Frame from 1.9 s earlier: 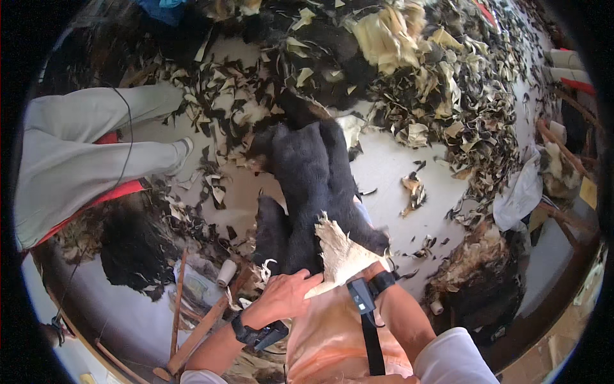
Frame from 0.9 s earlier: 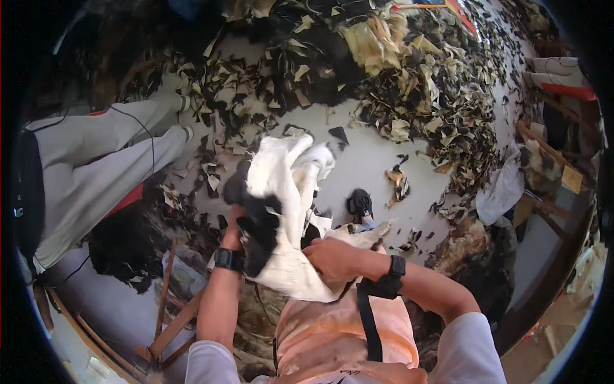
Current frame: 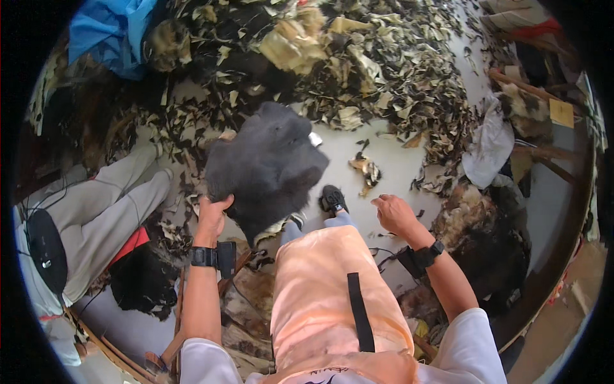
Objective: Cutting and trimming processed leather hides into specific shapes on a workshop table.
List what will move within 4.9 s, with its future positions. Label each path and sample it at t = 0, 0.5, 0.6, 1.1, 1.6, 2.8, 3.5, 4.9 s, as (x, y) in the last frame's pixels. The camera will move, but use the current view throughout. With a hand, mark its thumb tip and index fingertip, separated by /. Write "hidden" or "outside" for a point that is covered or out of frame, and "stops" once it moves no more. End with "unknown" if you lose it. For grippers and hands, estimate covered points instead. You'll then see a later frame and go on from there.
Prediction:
black fur hide: (267, 168) (285, 172) (263, 190) (236, 237) (235, 243) outside outside outside
left hand: (231, 195)/(229, 185) (232, 209)/(229, 185) (200, 222)/(202, 201) (171, 279)/(159, 265) (156, 296)/(156, 279) outside outside outside
right hand: (380, 211)/(375, 206) (381, 196)/(376, 189) (366, 180)/(362, 168) (289, 184)/(289, 176) (298, 185)/(290, 185) outside outside outside

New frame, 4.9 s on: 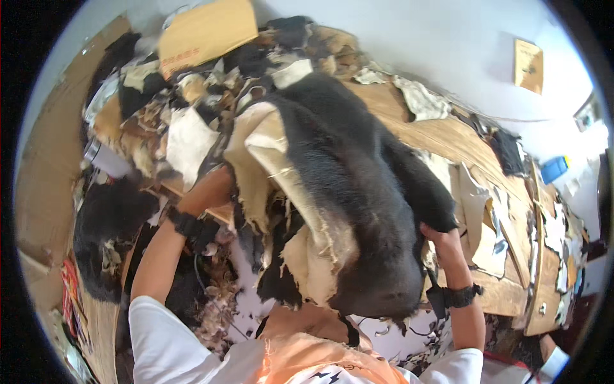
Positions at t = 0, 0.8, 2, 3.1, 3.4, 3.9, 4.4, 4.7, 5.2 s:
black fur hide: (341, 197) (360, 199) (363, 212) (341, 204) (340, 210) (355, 214) (369, 210) (361, 207) (373, 216)
large black-handled scissors: hidden (146, 90) (475, 263) (402, 226) (414, 228) (431, 249) (422, 268) (413, 280) (423, 279)
left hand: (235, 190)/(247, 174) (122, 118)/(118, 94) (345, 268)/(361, 259) (337, 218)/(357, 196) (348, 214)/(351, 198) (366, 198)/(379, 194) (366, 233)/(399, 194) (358, 225)/(386, 201) (364, 208)/(381, 206)
right hand: (421, 226)/(424, 210) (465, 237)/(458, 235) (454, 273)/(457, 243) (384, 243)/(403, 215) (392, 242)/(414, 216) (412, 251)/(439, 226) (415, 267)/(438, 235) (411, 269)/(422, 244) (413, 263)/(415, 246)

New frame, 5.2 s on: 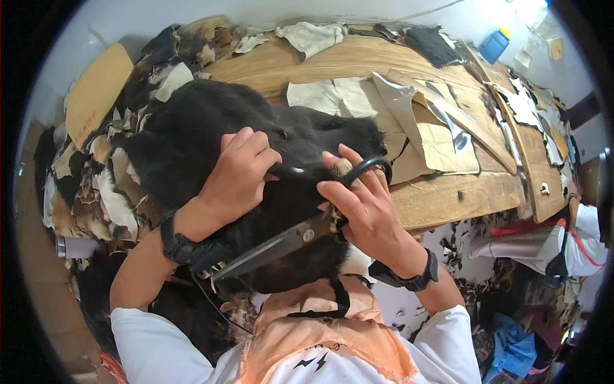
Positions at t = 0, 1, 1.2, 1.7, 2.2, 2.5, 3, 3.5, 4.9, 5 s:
black fur hide: (269, 178) (268, 173) (268, 174) (273, 181) (273, 183) (266, 181) (256, 183) (261, 183) (253, 192) (253, 192)
large black-handled scissors: (315, 230) (322, 229) (326, 219) (351, 167) (353, 170) (357, 168) (380, 172) (370, 187) (370, 182) (370, 182)
left hand: (265, 173)/(277, 163) (249, 186)/(259, 159) (247, 167)/(259, 153) (262, 167)/(266, 152) (281, 177)/(279, 167) (261, 176)/(266, 164) (255, 173)/(268, 166) (260, 172)/(271, 165) (280, 148)/(281, 145) (279, 135)/(282, 134)
right hand: (340, 206)/(322, 188) (335, 206)/(330, 195) (340, 205)/(339, 184) (333, 191)/(354, 159) (332, 193)/(354, 159) (333, 192)/(353, 157) (357, 184)/(367, 156) (381, 208)/(388, 174) (389, 200)/(393, 177) (390, 200)/(394, 176)

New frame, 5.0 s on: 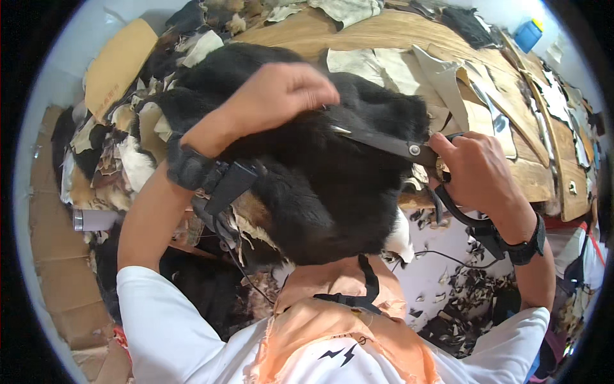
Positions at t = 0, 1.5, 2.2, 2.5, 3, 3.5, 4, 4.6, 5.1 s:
large black-handled scissors: (416, 152) (412, 151) (400, 149) (398, 153) (386, 149) (366, 144) (381, 196) (443, 204) (429, 194)
small fur sliver with pale tip: hidden hidden hidden (311, 123) (310, 118) (298, 119) (267, 128) (327, 166) hidden
left hand: (326, 94)/(327, 94) (294, 128)/(302, 119) (293, 130)/(303, 117) (284, 125)/(293, 111) (284, 125)/(291, 109) (278, 128)/(291, 113) (282, 127)/(293, 115) (310, 173)/(314, 163) (253, 258)/(256, 258)
right hand: (435, 172)/(441, 148) (424, 175)/(433, 148) (412, 173)/(420, 141) (408, 173)/(417, 140) (395, 176)/(405, 141) (372, 170)/(384, 134) (399, 196)/(399, 170) (451, 217)/(457, 197) (420, 214)/(434, 192)

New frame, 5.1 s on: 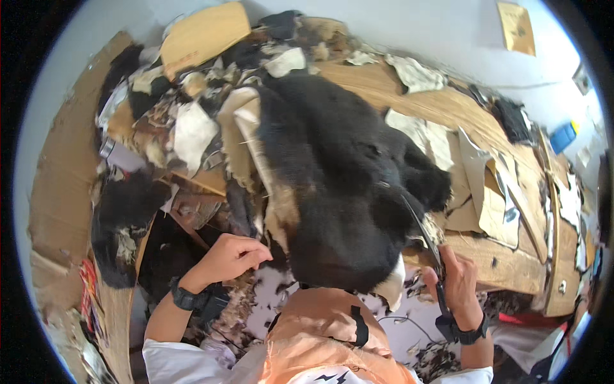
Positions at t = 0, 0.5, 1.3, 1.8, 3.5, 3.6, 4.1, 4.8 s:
black fur hide: (331, 178) (331, 178) (331, 178) (331, 172) (407, 368) outside outside hidden
large black-handled scissors: (434, 254) (273, 236) (224, 161) hidden hidden hidden hidden hidden
left hand: (266, 255)/(268, 257) (212, 255)/(216, 256) (205, 238)/(210, 241) (254, 148)/(240, 114) (404, 374)/(407, 373) outside (422, 343)/(420, 338) (415, 274)/(415, 277)
right hand: (421, 269)/(438, 254) (260, 250)/(269, 226) (220, 176)/(222, 166) (320, 246)/(369, 202) (365, 378)/(376, 382) outside outside (432, 355)/(434, 353)

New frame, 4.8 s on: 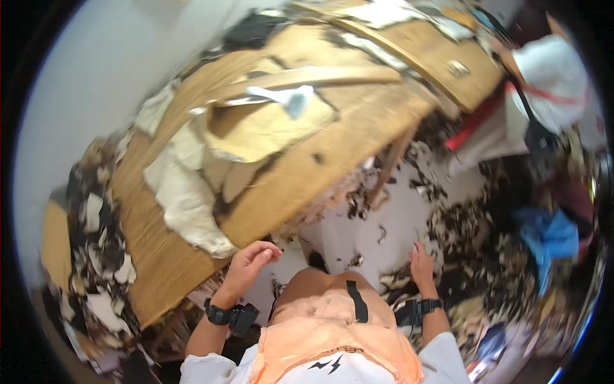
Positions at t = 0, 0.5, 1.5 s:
left hand: (267, 249)/(275, 248) (227, 256)/(237, 254) (111, 137)/(115, 138)
right hand: (413, 250)/(414, 245) (342, 149)/(332, 139) (181, 183)/(170, 169)

